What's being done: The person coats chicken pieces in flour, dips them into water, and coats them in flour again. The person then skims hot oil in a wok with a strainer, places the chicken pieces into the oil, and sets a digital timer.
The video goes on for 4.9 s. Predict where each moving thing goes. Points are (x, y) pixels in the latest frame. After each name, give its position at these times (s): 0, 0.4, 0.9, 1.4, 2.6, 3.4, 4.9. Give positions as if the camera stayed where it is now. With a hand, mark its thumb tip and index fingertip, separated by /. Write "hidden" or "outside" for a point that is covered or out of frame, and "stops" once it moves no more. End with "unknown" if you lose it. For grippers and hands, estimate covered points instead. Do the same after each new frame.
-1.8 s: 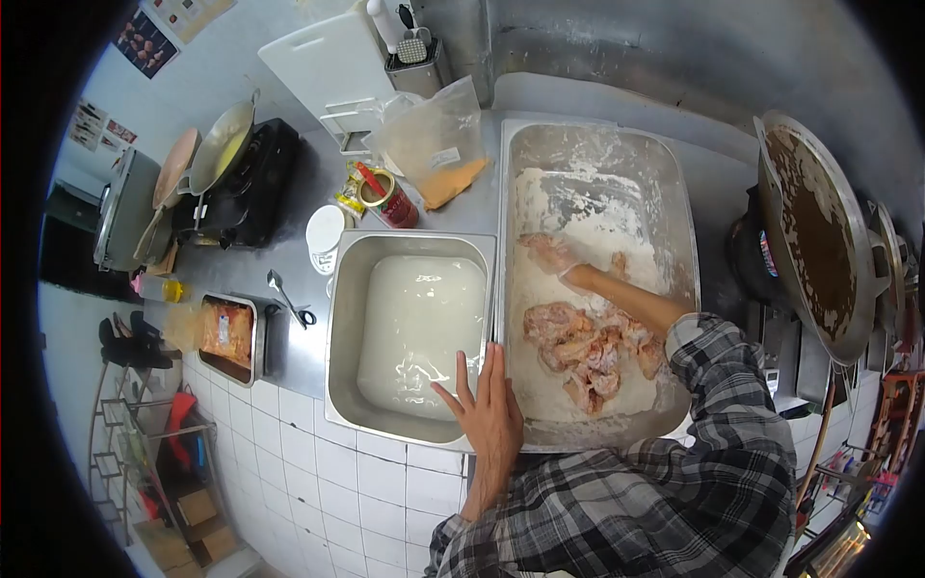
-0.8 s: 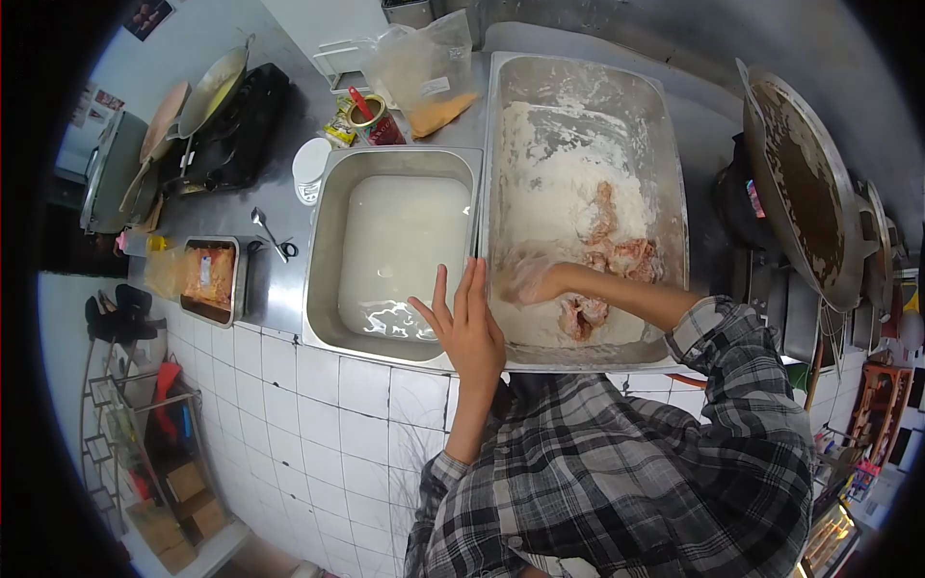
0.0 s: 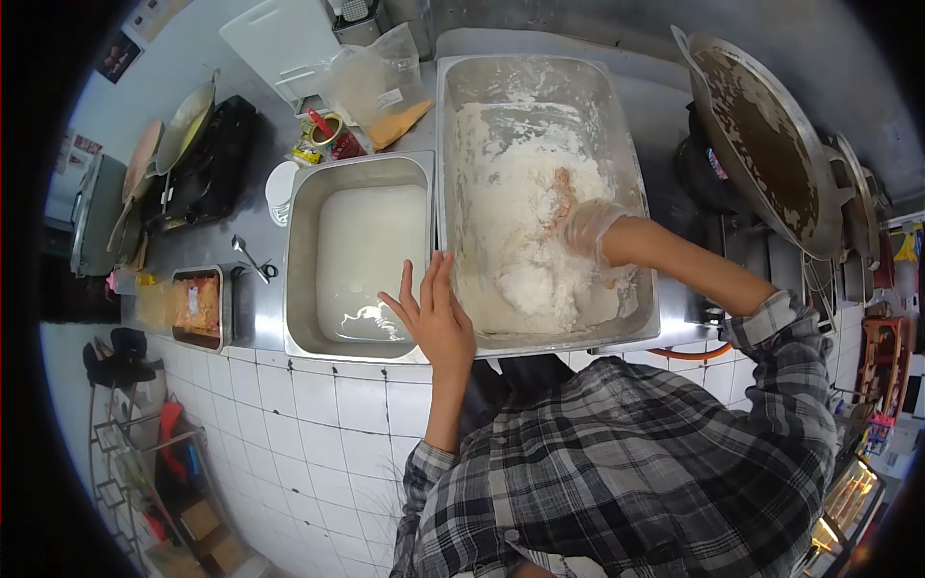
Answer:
left hand: (443, 288)/(449, 256) (455, 298)/(457, 264) (457, 301)/(461, 267) (456, 297)/(461, 267) (534, 257)/(526, 258) (562, 274)/(554, 268) (450, 293)/(447, 271)
right hand: (606, 252)/(595, 243) (504, 337)/(510, 328) (538, 332)/(538, 325) (540, 270)/(533, 260) (546, 209)/(538, 213) (567, 225)/(562, 226) (505, 264)/(497, 254)

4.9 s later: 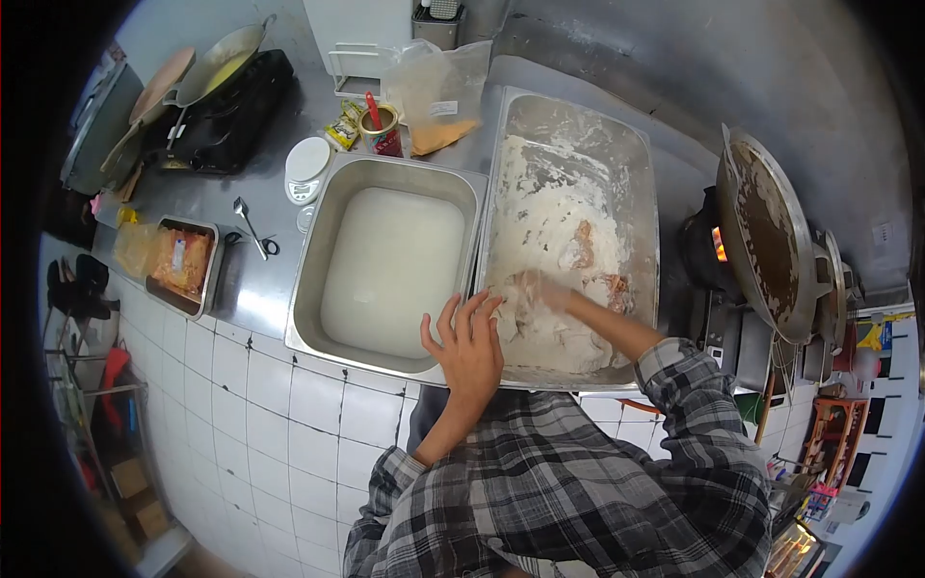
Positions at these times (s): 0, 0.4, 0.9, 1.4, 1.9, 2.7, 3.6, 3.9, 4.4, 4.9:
chicken drumstick: (578, 246) (571, 253) (564, 261) (556, 269) (530, 241) (526, 261) (543, 229) (543, 229) (538, 244) (543, 219)
right hand: (516, 299)/(509, 287) (611, 231)/(603, 216) (573, 232)/(577, 209) (537, 263)/(532, 243) (545, 231)/(523, 221) (532, 265)/(527, 256) (541, 248)/(529, 242) (503, 276)/(506, 259) (546, 242)/(530, 232) (555, 207)/(550, 205)

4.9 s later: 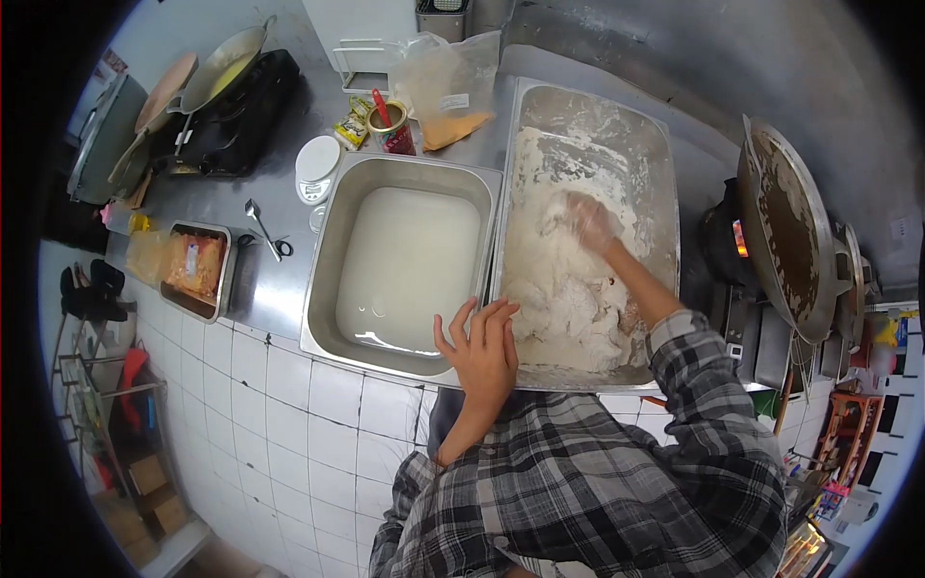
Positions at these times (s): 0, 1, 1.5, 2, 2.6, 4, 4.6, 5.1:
chicken drumstick: (561, 215) (582, 213) (591, 210) (586, 212) (589, 189) (588, 179) (587, 181) (572, 193)
right hand: (573, 201)/(568, 198) (508, 298)/(502, 281) (581, 215)/(580, 206) (590, 216)/(586, 206) (620, 217)/(619, 210) (607, 177)/(604, 183) (549, 205)/(546, 192) (579, 202)/(573, 189)

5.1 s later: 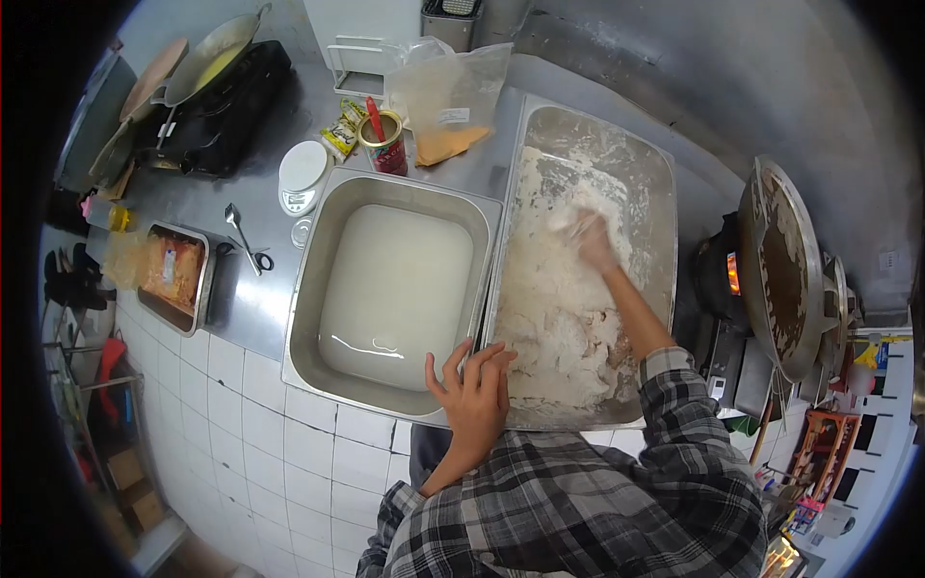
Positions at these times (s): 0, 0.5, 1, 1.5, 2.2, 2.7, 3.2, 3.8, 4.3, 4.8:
chicken drumstick: (569, 221) (576, 194) (577, 200) (589, 229) (534, 294) stops
broad chicken piece: (567, 335) (567, 335) (567, 335) (567, 335) (567, 335) (567, 335) hidden hidden hidden (607, 305)
rounded chicken piece: (581, 386) (581, 386) (581, 386) (581, 386) (581, 386) (581, 386) hidden hidden (548, 383) (600, 396)
right hand: (575, 230)/(570, 216) (582, 190)/(583, 191) (582, 194)/(584, 193) (586, 226)/(592, 213) (574, 263)/(585, 243) (556, 254)/(554, 258) (528, 249)/(526, 257) (552, 330)/(550, 313) (534, 348)/(521, 343) (595, 321)/(583, 300)

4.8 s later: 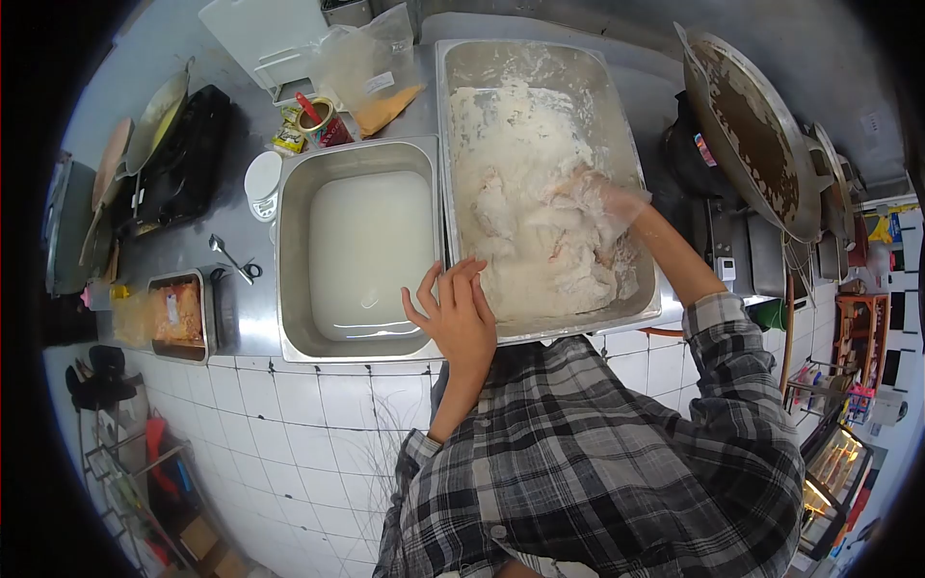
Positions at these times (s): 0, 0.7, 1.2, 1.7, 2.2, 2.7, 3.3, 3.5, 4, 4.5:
broad chicken piece: (567, 195) (546, 183) stops
rounded chicken piece: (581, 282) (581, 282) (514, 270) (504, 250) (510, 279) (508, 253) (504, 292) (506, 284) (518, 249) (502, 207)
right hand: (567, 221)/(549, 204) (507, 309)/(502, 301) (495, 275)/(486, 268) (482, 246)/(478, 243) (509, 287)/(502, 278) (550, 281)/(551, 259) (499, 311)/(484, 293) (500, 285)/(489, 275) (517, 253)/(514, 248) (496, 283)/(489, 262)

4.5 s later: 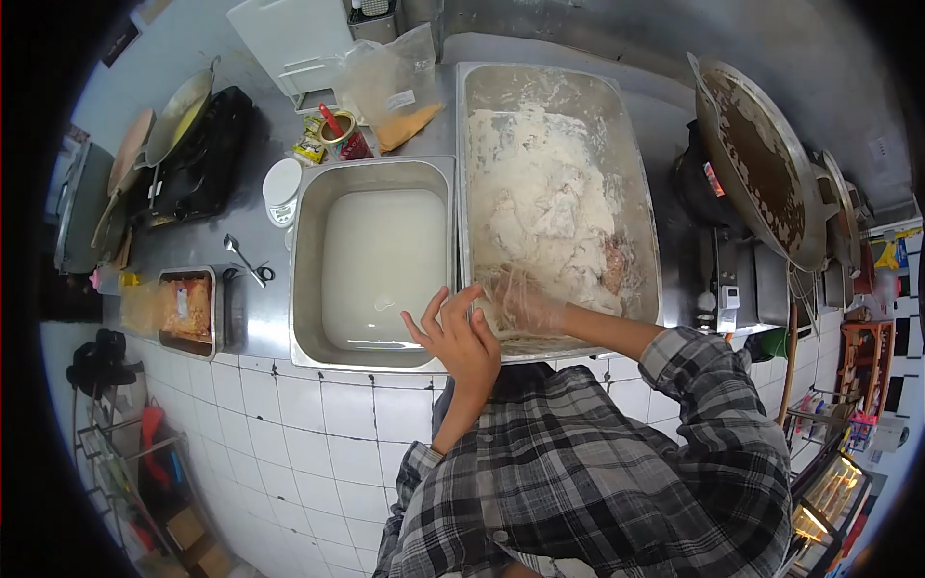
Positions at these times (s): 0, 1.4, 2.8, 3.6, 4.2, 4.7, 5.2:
reddish chicken piece: (613, 262) (570, 299) (524, 273) stops
right hand: (505, 303)/(499, 283) (575, 314)/(553, 296) (621, 315)/(620, 305) (555, 297)/(551, 261) (570, 250)/(557, 235) (562, 317)/(547, 294) (549, 309)/(535, 281)

